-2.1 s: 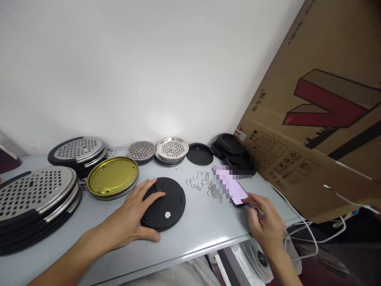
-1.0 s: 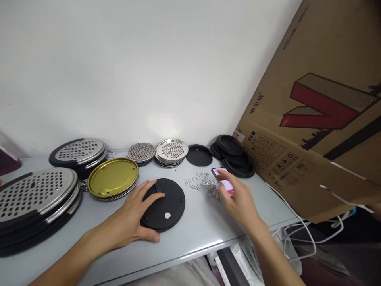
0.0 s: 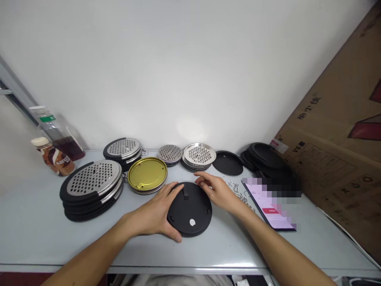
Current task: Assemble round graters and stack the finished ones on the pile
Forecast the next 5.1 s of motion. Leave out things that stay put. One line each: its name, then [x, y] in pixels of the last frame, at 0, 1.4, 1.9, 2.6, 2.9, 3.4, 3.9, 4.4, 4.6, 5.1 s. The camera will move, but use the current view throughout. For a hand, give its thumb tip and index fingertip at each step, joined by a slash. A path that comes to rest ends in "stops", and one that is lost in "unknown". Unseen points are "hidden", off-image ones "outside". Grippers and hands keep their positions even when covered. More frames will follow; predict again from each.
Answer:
black round grater base with white sticker: [189, 209] [190, 217] [190, 217] [190, 216] [189, 216] [189, 216] [189, 216] [189, 216] stops
left hand: [179, 243]/[184, 185] [182, 233]/[189, 190] [183, 231]/[190, 191] [182, 231]/[189, 191] [182, 231]/[189, 191] [183, 230]/[189, 191] [183, 230]/[189, 191] [182, 229]/[189, 191] [185, 223]/[191, 191] [183, 214]/[188, 192]
right hand: [204, 185]/[194, 176] [251, 176]/[242, 172] [261, 181]/[248, 170] [259, 181]/[245, 169] [258, 180]/[244, 170] [257, 180]/[244, 169] [262, 180]/[250, 171] [214, 179]/[209, 178] [188, 195]/[184, 193] [188, 195]/[182, 188]

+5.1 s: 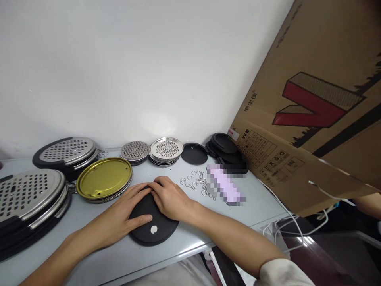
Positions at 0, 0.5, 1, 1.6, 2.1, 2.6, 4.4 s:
left hand: [148, 214]/[153, 190] [139, 197]/[151, 190] [142, 197]/[150, 189] [154, 190]/[160, 185] [177, 185]/[179, 182] [178, 184]/[180, 183] unknown
right hand: [153, 193]/[147, 187] [158, 192]/[149, 189] [156, 192]/[146, 181] [183, 182]/[181, 181] [184, 183]/[179, 181] [185, 183]/[179, 182] [175, 178]/[167, 171]

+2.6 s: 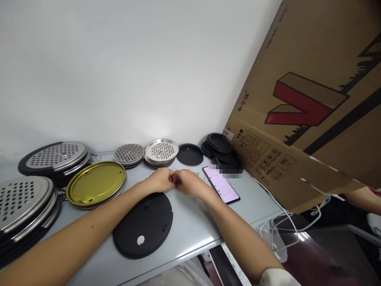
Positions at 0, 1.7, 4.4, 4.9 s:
right hand: [180, 186]/[174, 184] [168, 181]/[159, 174] [184, 180]/[177, 177] [183, 181]/[175, 179]

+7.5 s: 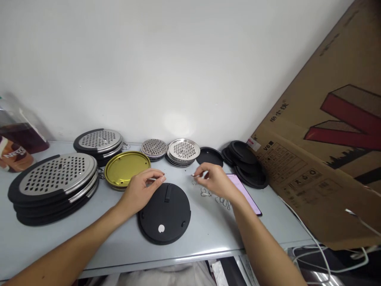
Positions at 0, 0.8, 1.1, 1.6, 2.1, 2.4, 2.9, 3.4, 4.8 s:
small metal hook clip: [193, 176] [168, 183] [169, 179] [167, 181] [165, 180] [165, 181] [167, 178] [165, 181] [162, 184]
left hand: [164, 177]/[165, 180] [167, 180]/[167, 181] [165, 177]/[165, 178] [166, 178]/[167, 176] [164, 181]/[167, 178] [163, 178]/[167, 173] [165, 180]/[168, 174] [163, 180]/[169, 177] [159, 184]/[164, 186]
right hand: [200, 178]/[196, 177] [168, 185]/[165, 185] [171, 179]/[168, 177] [171, 182]/[169, 178] [170, 180]/[169, 181] [171, 181]/[170, 180] [170, 181]/[171, 178] [169, 184]/[168, 180] [162, 190]/[167, 200]

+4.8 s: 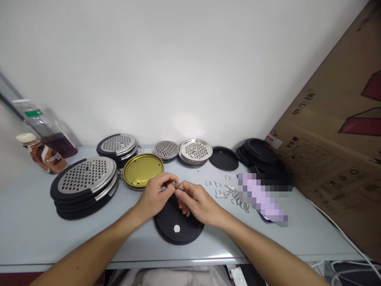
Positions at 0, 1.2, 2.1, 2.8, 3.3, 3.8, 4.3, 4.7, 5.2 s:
small metal hook clip: [176, 184] [177, 185] [178, 183] [178, 184] [175, 184] [181, 180] [181, 181] [203, 162] [180, 183]
left hand: [173, 184]/[177, 186] [175, 184]/[182, 184] [176, 182]/[183, 182] [177, 182]/[182, 183] [173, 177]/[176, 176] [180, 181]/[180, 180] [178, 181]/[179, 180] [182, 197]/[187, 178] [176, 184]/[181, 182]
right hand: [176, 190]/[180, 200] [180, 190]/[185, 198] [181, 187]/[180, 198] [180, 188]/[181, 201] [179, 189]/[180, 201] [180, 185]/[181, 198] [180, 185]/[178, 178] [203, 164]/[201, 163] [185, 181]/[182, 183]

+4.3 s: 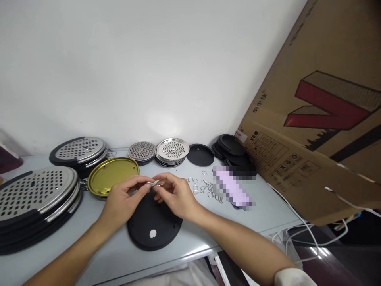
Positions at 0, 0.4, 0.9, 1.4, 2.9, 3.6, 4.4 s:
small metal hook clip: [155, 184] [177, 162] [154, 185] [155, 185] [156, 190] [161, 188] [164, 184]
left hand: [152, 184]/[154, 183] [158, 200]/[163, 179] [151, 187]/[157, 184] [155, 187]/[160, 184] [152, 192]/[160, 193] [153, 190]/[162, 187] [160, 238]/[170, 200]
right hand: [154, 188]/[152, 181] [177, 163]/[176, 162] [161, 183]/[158, 185] [167, 187]/[160, 188] [166, 190]/[156, 192] [169, 188]/[160, 187] [237, 194]/[227, 189]

